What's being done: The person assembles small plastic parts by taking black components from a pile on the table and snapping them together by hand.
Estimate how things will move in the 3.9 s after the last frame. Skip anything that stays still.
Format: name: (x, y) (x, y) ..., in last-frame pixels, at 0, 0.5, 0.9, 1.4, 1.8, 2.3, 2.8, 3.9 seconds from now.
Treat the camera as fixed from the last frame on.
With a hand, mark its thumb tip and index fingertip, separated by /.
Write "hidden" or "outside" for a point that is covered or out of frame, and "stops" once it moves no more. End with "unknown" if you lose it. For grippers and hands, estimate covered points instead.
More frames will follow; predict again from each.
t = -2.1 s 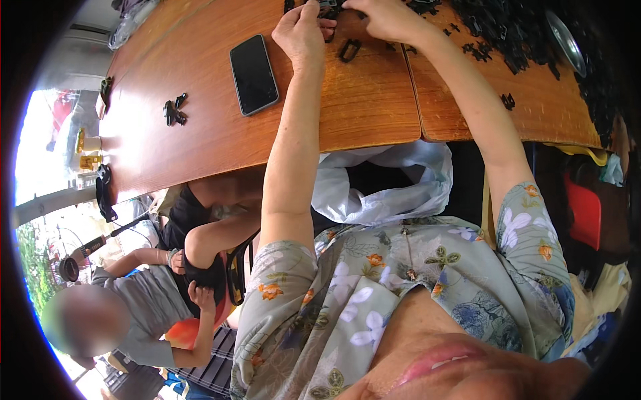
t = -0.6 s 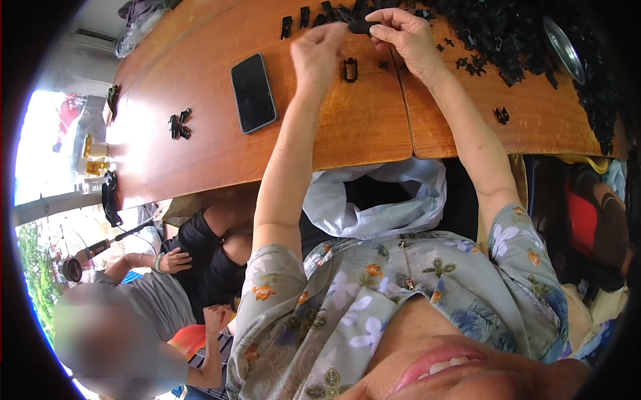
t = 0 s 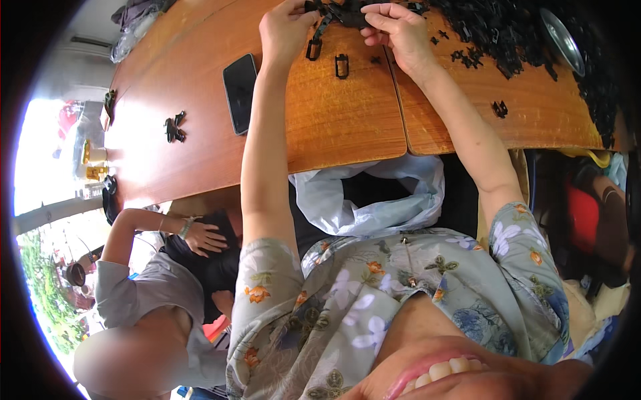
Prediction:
black plastic clip: (354, 18) (350, 19) (349, 19) (342, 19) (292, 37) (326, 59) (298, 47) (312, 63)
black plastic clip frame: (342, 66) (342, 66) (342, 66) (342, 66) (342, 66) (342, 66) (342, 66) (340, 31)
left hand: (311, 15)/(305, 10) (341, 29)/(335, 14) (348, 28)/(342, 14) (333, 11)/(338, 5) (272, 14)/(286, 16) (342, 24)/(347, 20) (297, 12)/(298, 7) (327, 25)/(333, 24)
right hand: (366, 12)/(360, 12) (367, 9)/(365, 10) (366, 11)/(366, 14) (349, 18)/(357, 25) (369, 30)/(370, 22) (351, 17)/(348, 17) (342, 38)/(337, 32) (348, 27)/(344, 22)

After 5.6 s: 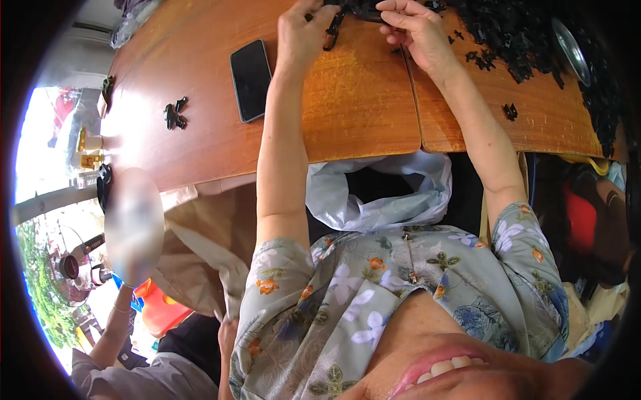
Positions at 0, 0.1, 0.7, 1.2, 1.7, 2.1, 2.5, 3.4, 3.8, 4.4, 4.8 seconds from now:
black plastic clip frame: (369, 13) (371, 11) (375, 9) (370, 14) (378, 19) (363, 14) (306, 30) (312, 33) (313, 38) (331, 46) (341, 47)
black plastic clip frame: (330, 40) (330, 40) (330, 40) (330, 40) (330, 40) (330, 40) (330, 40) (330, 40) (361, 31) (358, 9) (368, 15)
left hand: (337, 5)/outside (350, 5)/outside (368, 18)/(356, 9) (370, 19)/(364, 17) (358, 10)/(368, 9) (345, 9)/(361, 7) outside/(300, 5) outside (309, 1)/(311, 3) (340, 12)/(341, 15) (348, 14)/(353, 16)
right hand: (386, 13)/(381, 10) (388, 10)/(383, 7) (396, 5)/(391, 1) (385, 12)/(385, 11) (361, 32)/(363, 39) (366, 19)/(371, 38) (477, 27)/(481, 27) (343, 30)/(341, 21) (358, 37)/(363, 26) (373, 12)/outside (382, 4)/(378, 2)

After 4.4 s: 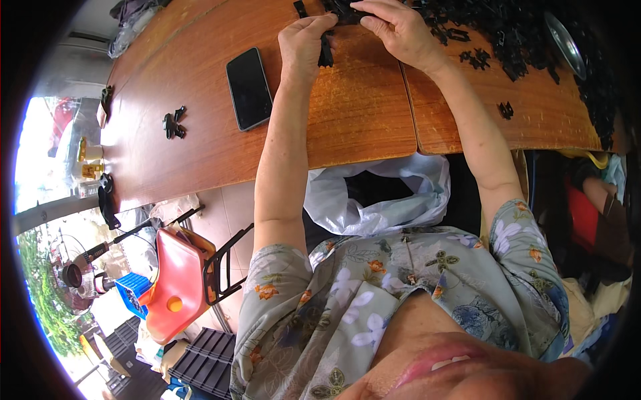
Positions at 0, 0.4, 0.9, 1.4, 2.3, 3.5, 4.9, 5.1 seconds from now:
black plastic clip frame: (325, 52) (335, 52) (329, 55) (331, 57) (336, 61) hidden hidden hidden
black plastic clip frame: (351, 14) (361, 20) (354, 15) (356, 16) (358, 19) (337, 36) hidden hidden
left hand: (333, 18)/(334, 21) (341, 19)/(346, 21) (338, 15)/(347, 17) (334, 22)/(323, 4) (355, 28)/(351, 11) (334, 3)/(355, 19) (355, 29)/(354, 22) (344, 21)/(345, 18)
right hand: (365, 17)/(360, 3) (374, 8)/(370, 6) (370, 8)/(364, 5) (374, 10)/(370, 10) (376, 8)/(374, 11) (440, 15)/(447, 20) (393, 4)/(392, 9) (394, 0)/(392, 6)

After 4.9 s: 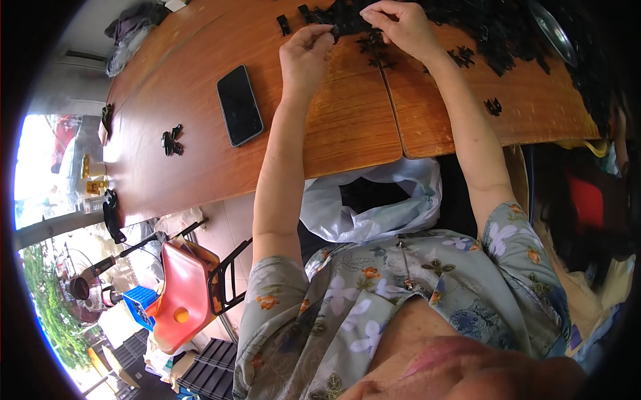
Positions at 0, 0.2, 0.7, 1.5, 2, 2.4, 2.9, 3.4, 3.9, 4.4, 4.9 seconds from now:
small black plastic lever: (283, 24) (283, 24) (283, 24) (283, 24) (303, 26) (320, 29) (331, 33) hidden hidden hidden hidden
black plastic clip: (335, 34) (331, 38) (343, 32) (345, 29) (331, 24) (341, 32) (349, 30) (336, 29) (263, 46) hidden hidden
left hand: (336, 40)/(334, 32) (323, 33)/(325, 29) (338, 36)/(335, 29) (341, 34)/(339, 28) (276, 16)/(262, 12) (324, 34)/(317, 19) (338, 38)/(331, 23) (325, 28)/(328, 14) (246, 33)/(261, 34) (313, 30)/(319, 20) (313, 41)/(322, 30)
right hand: (371, 10)/(371, 15) (370, 7)/(370, 12) (351, 20)/(346, 22) (349, 19)/(346, 22) (344, 22)/(337, 17) (354, 19)/(350, 18) (357, 19)/(361, 23) (343, 21)/(349, 31) (334, 57)/(332, 45) (425, 4)/outside (386, 4)/(380, 0)

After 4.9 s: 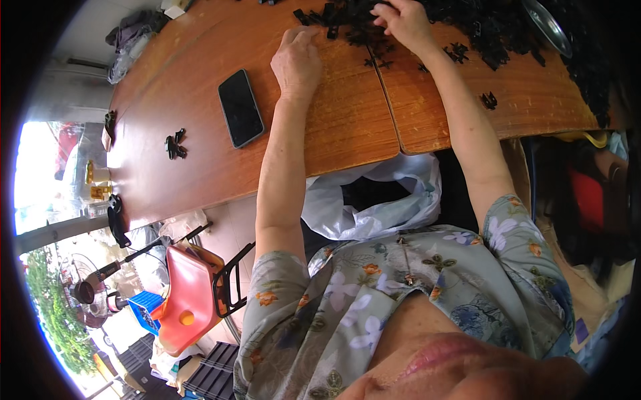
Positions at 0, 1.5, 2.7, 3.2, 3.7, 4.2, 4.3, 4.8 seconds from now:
black plastic clip frame: hidden (303, 34) (332, 42) (339, 35) (330, 37) (337, 41) (339, 42) (328, 33)
left hand: (310, 44)/(320, 32) (291, 29)/(302, 37) (318, 35)/(331, 41) (323, 28)/(329, 37) (309, 42)/(300, 42) (321, 41)/(323, 48) (324, 42)/(325, 46) (339, 36)/(330, 21)
right hand: (380, 5)/(375, 2) (334, 65)/(329, 65) (342, 36)/(346, 40) (346, 28)/(342, 26) (343, 35)/(341, 33) (344, 33)/(344, 32) (344, 35)/(345, 34) (341, 27)/(347, 27)

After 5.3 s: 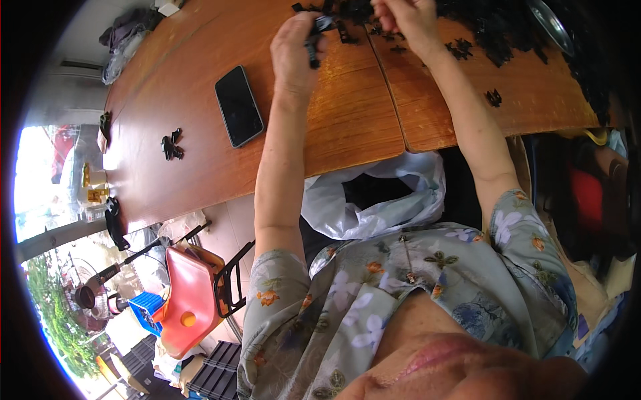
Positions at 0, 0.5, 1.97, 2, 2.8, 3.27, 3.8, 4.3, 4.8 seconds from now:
black plastic clip frame: (320, 25) (306, 57) hidden hidden hidden hidden hidden hidden hidden
black plastic clip frame: hidden hidden hidden hidden (318, 32) (324, 31) (307, 36) (322, 37) (334, 29)
left hand: (304, 16)/(318, 19) (310, 27)/(311, 22) (319, 44)/(318, 27) (322, 44)/(324, 26) (324, 35)/(314, 23) (321, 30)/(317, 20) (296, 36)/(293, 29) (310, 35)/(314, 27) (319, 30)/(314, 20)
right hand: outside/(386, 8) (398, 17)/(397, 18) (389, 11)/(386, 4) (387, 16)/(385, 6) outside (355, 11)/(355, 8) (346, 56)/(330, 53) (336, 39)/(329, 26) (341, 25)/(332, 19)

